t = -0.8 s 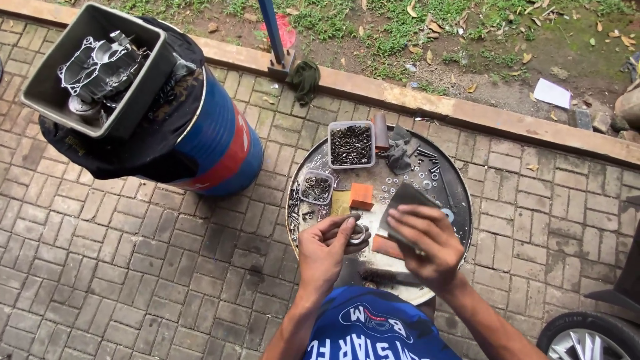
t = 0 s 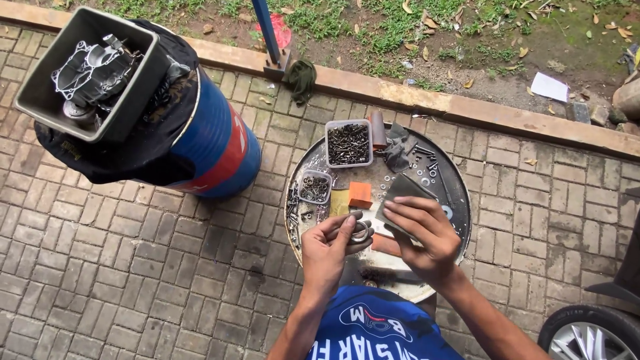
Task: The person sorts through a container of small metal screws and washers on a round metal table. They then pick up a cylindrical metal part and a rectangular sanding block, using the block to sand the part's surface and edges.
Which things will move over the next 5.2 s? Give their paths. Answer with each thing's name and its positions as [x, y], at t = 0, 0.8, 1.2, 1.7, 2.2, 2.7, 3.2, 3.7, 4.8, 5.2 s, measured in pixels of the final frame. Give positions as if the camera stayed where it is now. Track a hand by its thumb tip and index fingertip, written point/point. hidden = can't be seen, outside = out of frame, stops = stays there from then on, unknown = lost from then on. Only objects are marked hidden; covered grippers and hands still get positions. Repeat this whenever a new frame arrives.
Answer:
dark gray rectangular sanding block: [405, 204] [375, 223] [380, 211] [381, 209] [386, 206] [397, 200] [397, 219] [387, 230] [388, 237] [391, 236]
left hand: [354, 221]/[358, 214] [345, 218]/[366, 207] [342, 221]/[360, 209] [343, 221]/[360, 210] [347, 220]/[361, 210] [341, 222]/[355, 214] [359, 228]/[365, 219] [362, 227]/[364, 221] stops
right hand: [386, 224]/[386, 211] [362, 260]/[359, 235] [369, 236]/[363, 220] [369, 234]/[365, 218] [371, 227]/[366, 214] [374, 223]/[374, 207] [381, 240]/[382, 221] [390, 274]/[364, 244] [380, 272]/[367, 249] [369, 269]/[369, 249]

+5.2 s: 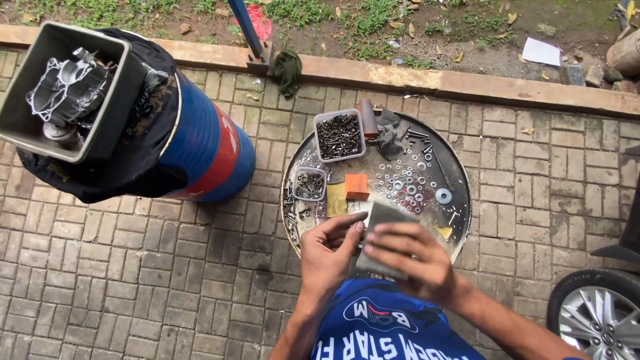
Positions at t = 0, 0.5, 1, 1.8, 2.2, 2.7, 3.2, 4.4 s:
small cylindrical metal part: hidden [362, 235] [353, 227] [346, 247] hidden hidden hidden hidden
dark gray rectangular sanding block: [387, 234] [412, 197] [395, 215] [377, 228] [358, 244] [352, 261] [360, 257] [368, 212]
left hand: [362, 228]/[363, 214] [360, 226]/[362, 212] [352, 221]/[354, 212] [353, 231]/[350, 241] [336, 233]/[337, 245] [331, 244]/[340, 245] [317, 247]/[353, 242] [335, 237]/[366, 212]
right hand: [367, 270]/[365, 249] [396, 217]/[389, 205] [390, 216]/[384, 210] [363, 258]/[357, 246] [350, 269]/[339, 259] [342, 284]/[333, 271] [350, 281]/[340, 263] [366, 229]/[361, 205]

